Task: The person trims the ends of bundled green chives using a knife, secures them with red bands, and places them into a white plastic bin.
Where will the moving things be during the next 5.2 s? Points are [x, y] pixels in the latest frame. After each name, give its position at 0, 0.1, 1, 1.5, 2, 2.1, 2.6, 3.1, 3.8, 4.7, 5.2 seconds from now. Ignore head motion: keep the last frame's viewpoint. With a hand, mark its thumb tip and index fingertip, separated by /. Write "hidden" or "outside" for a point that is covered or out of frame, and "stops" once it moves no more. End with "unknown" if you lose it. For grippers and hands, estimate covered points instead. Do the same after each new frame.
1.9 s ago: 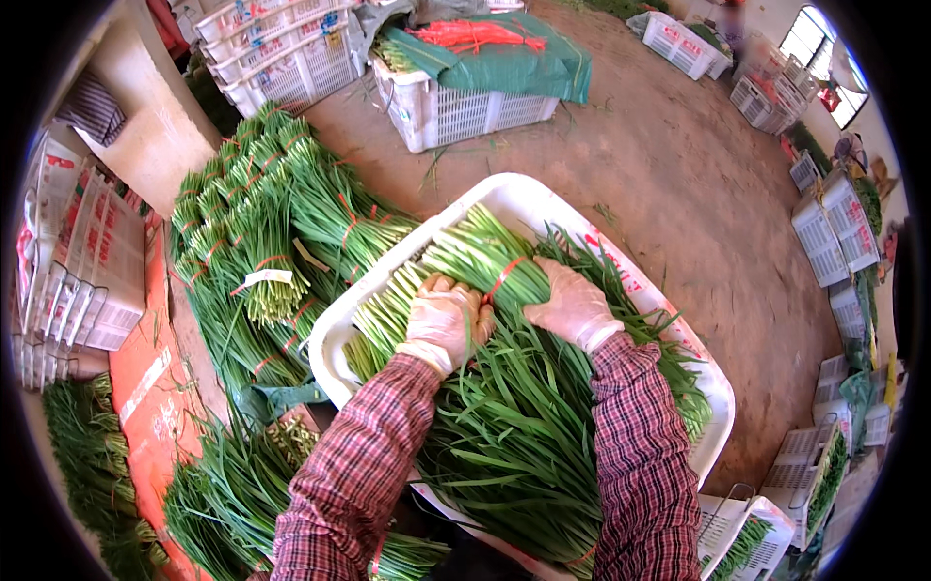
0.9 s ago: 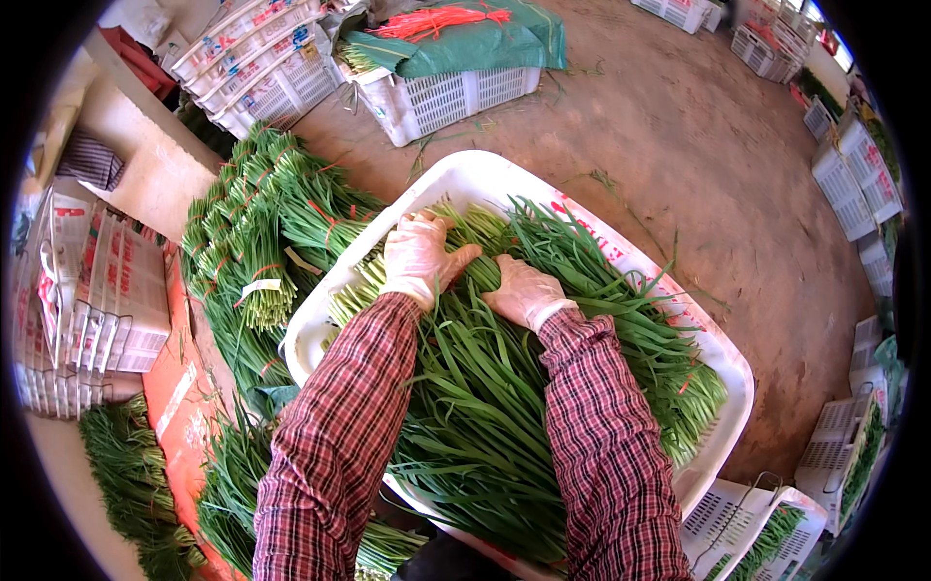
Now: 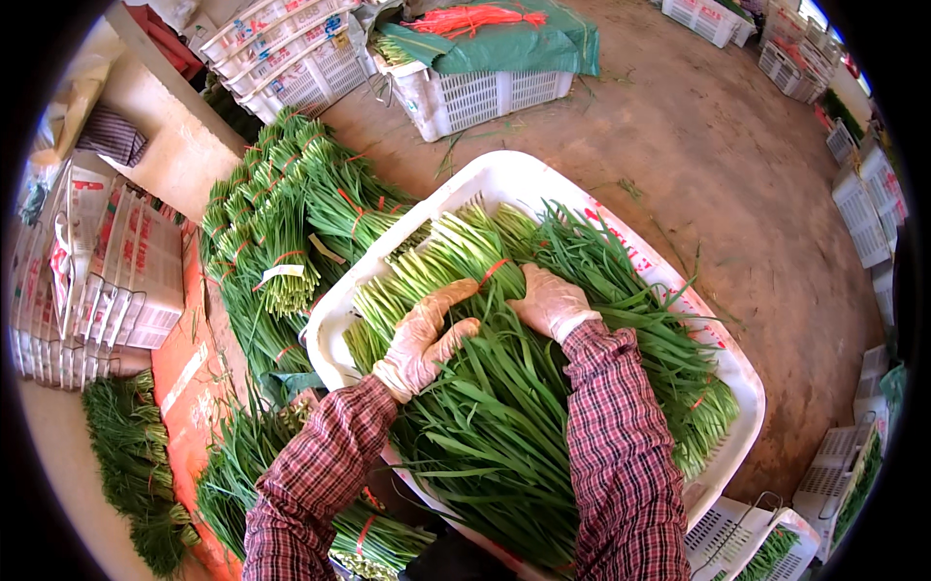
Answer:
red-banded chive bundle: [502, 298] [500, 300] [549, 313] [539, 304] [535, 302] [535, 302] [548, 325] stops
red-banded chive bundle: hidden hidden hidden hidden hidden hidden hidden [280, 492] [280, 492] [300, 505] [304, 492]
left hand: [480, 329]/[472, 286] [474, 331]/[470, 293] [532, 295]/[514, 253] [494, 257]/[484, 226] [492, 261]/[487, 236] [491, 263]/[490, 240] [422, 253]/[419, 223] [226, 576]/[226, 565] outside/[320, 575] [356, 528]/[349, 524] [352, 524]/[348, 517]
right hand: [507, 302]/[531, 272] [505, 301]/[529, 275] [570, 380]/[599, 323] [569, 382]/[599, 325] [581, 357]/[599, 314] [579, 361]/[598, 316] [578, 359]/[598, 314] [611, 335]/[618, 288] [422, 571]/[422, 548] [431, 572]/[424, 543] [413, 573]/[411, 551]

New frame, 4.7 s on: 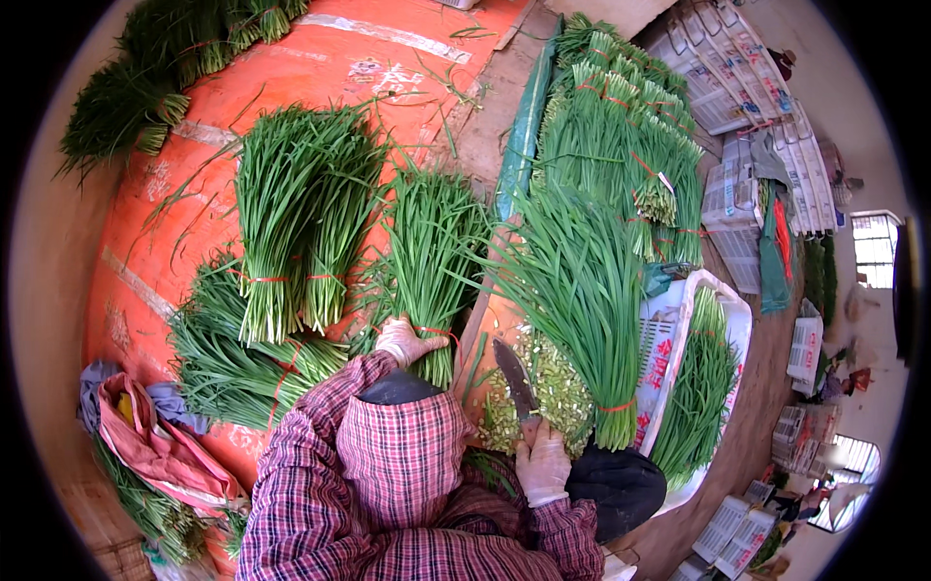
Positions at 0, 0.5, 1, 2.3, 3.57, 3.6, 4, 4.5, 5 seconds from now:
red-banded chive bundle: [589, 305] [589, 305] [589, 305] [672, 420] [647, 453] [645, 455] [746, 420] [777, 450] [715, 403]
red-banded chive bundle: [433, 276] [439, 267] [422, 253] [502, 275] [502, 275] [502, 275] [502, 275] hidden hidden
knife with wooden handle: [519, 395] [512, 387] [498, 386] hidden hidden hidden hidden [628, 464] hidden
left hand: [445, 344]/[405, 324] [428, 332]/[406, 315] [413, 327]/[388, 306] [709, 496]/[735, 398] [733, 511]/[737, 426] [732, 515]/[737, 434] [799, 511]/[811, 437] [760, 380]/[761, 335] [712, 353]/[716, 348]
right hand: [519, 444]/[549, 418] [516, 437]/[541, 418] [511, 434]/[526, 417] [724, 456]/[753, 439] [659, 520]/[688, 442] [657, 525]/[688, 445] [667, 529]/[775, 474] [768, 483]/[806, 470] [720, 425]/[746, 414]

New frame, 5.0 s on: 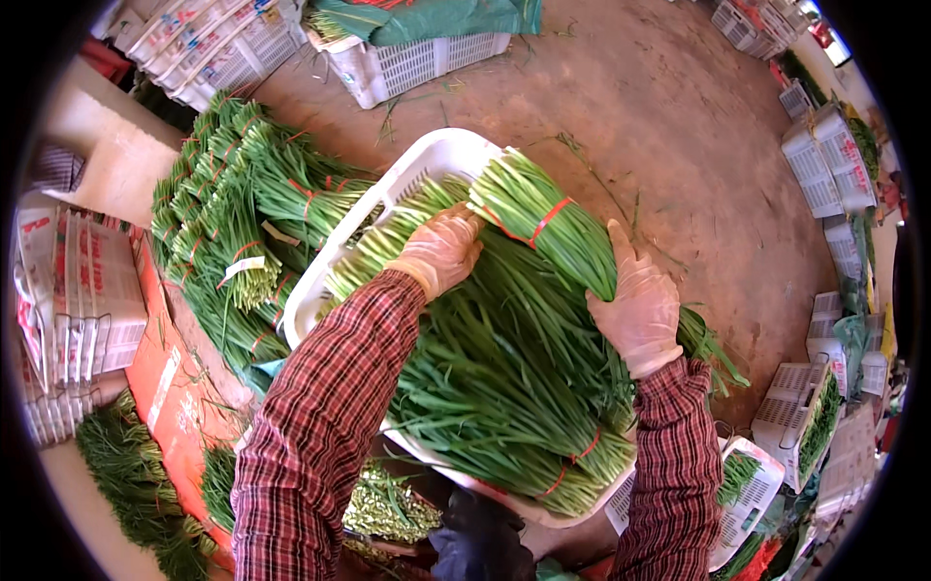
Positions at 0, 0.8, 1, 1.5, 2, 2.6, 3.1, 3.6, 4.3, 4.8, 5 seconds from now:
red-banded chive bundle: [579, 250] [521, 220] [515, 220] [504, 224] [513, 224] [538, 255] [526, 265] [525, 240] [528, 248] stops
left hand: [473, 244]/[477, 224] [481, 223]/[478, 214] [464, 242]/[447, 242] [452, 240]/[449, 224] [518, 252]/[519, 210] [519, 263]/[516, 221] [517, 273]/[510, 238] [534, 253]/[528, 217] [331, 436]/[309, 407] [344, 447]/[321, 425] [354, 403]/[337, 378]
right hand: [597, 295]/[623, 221] [532, 252]/[543, 190] [528, 248]/[543, 189] [510, 252]/[521, 207] [520, 253]/[530, 212] [542, 314]/[572, 269] [539, 326]/[563, 288] [558, 313]/[581, 266] [425, 281]/[417, 235] [384, 290]/[370, 252] [393, 304]/[386, 242]

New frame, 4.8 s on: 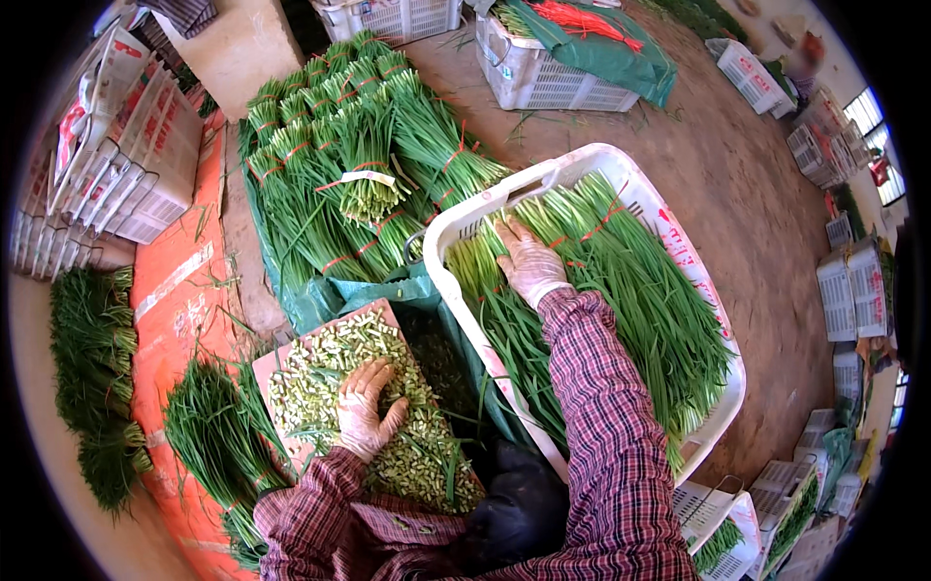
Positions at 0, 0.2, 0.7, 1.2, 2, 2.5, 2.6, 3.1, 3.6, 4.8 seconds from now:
red-banded chive bundle: [256, 399] [256, 399] [256, 399] [256, 399] [256, 399] [256, 399] [256, 399] [256, 399] [256, 399] [311, 420]
left hand: [405, 400]/[391, 366] [461, 345]/[456, 312] [488, 301]/[490, 286] [497, 313]/[487, 292] [346, 439]/[339, 407] [345, 508]/[332, 483] [351, 515]/[336, 489] [246, 554]/[233, 540] [313, 492]/[310, 487] [349, 465]/[345, 460]
right hand: [502, 259]/[502, 221] [508, 274]/[525, 217] [513, 279]/[519, 227] [506, 281]/[509, 232] [546, 331]/[557, 279] [608, 405]/[641, 367] [605, 403]/[635, 368] [625, 385]/[641, 345] [435, 537]/[447, 518] [429, 535]/[441, 527]

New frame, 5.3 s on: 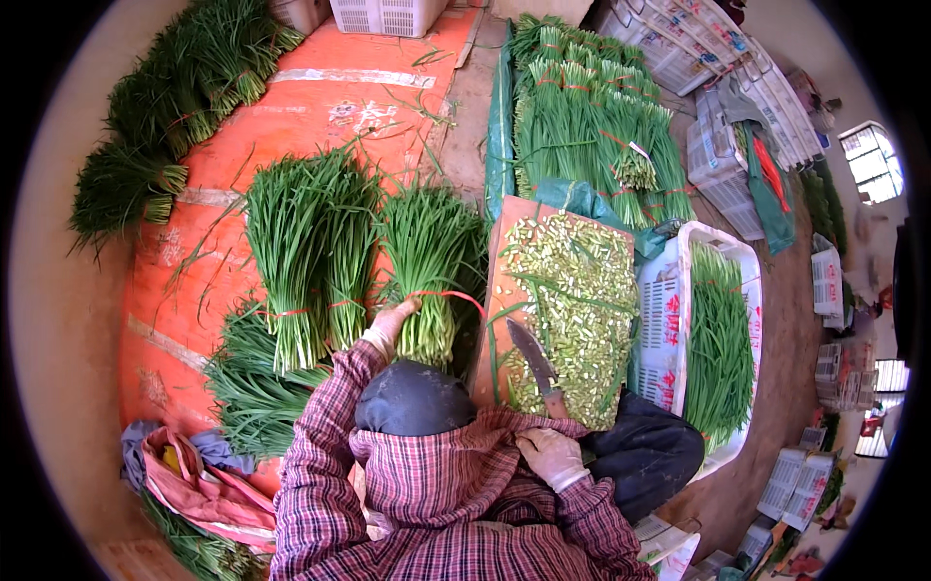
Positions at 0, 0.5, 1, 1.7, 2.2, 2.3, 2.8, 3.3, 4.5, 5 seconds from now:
red-banded chive bundle: [431, 269] [420, 214] [600, 364] [632, 444] [677, 436] [672, 431] [608, 382] [499, 296] [453, 331] [453, 332]
knife with wooden handle: [538, 369] [538, 369] [538, 369] [538, 369] [538, 369] [538, 369] [530, 359] [524, 351] [575, 367] [546, 366]
left hand: [417, 298]/[416, 300] [389, 251]/[420, 247] [497, 260]/[538, 294] [691, 490]/[706, 375] [690, 505]/[744, 401] [690, 508]/[727, 381] [709, 434]/[707, 289] [558, 340]/[598, 214] [507, 361]/[519, 285] [513, 361]/[524, 291]
right hand: [516, 447]/[520, 439] [544, 372]/[584, 307] [615, 439]/[680, 345] [693, 452]/[672, 379] [708, 450]/[704, 380] [702, 443]/[697, 374] [665, 384]/[625, 348] [515, 390]/[541, 369] [558, 387]/[587, 363] [532, 398]/[548, 371]

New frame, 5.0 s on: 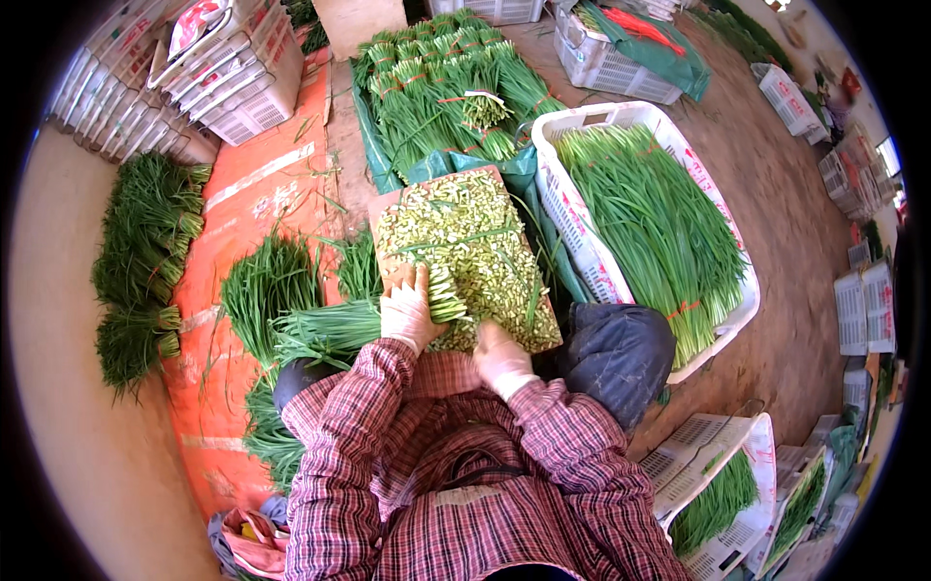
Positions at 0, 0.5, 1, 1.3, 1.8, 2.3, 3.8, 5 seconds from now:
red-banded chive bundle: [371, 320] [369, 320] [372, 319] [372, 322] [375, 327] [374, 318] [430, 287] [378, 287]
knife with wooden handle: [479, 317] [478, 322] [478, 338] [475, 339] [477, 340] [472, 331] hidden hidden
left hand: [444, 325]/[418, 263] [452, 327]/[421, 267] [453, 323]/[428, 281] [452, 323]/[427, 283] [453, 328]/[430, 294] [450, 322]/[426, 288] [376, 361]/[404, 334] [356, 307]/[411, 278]
right hand: [476, 349]/[487, 321] [475, 351]/[491, 323] [475, 366]/[490, 337] [474, 366]/[487, 346] [475, 362]/[491, 355] [467, 352]/[484, 350] [473, 336]/[436, 318] [527, 466]/[528, 459]

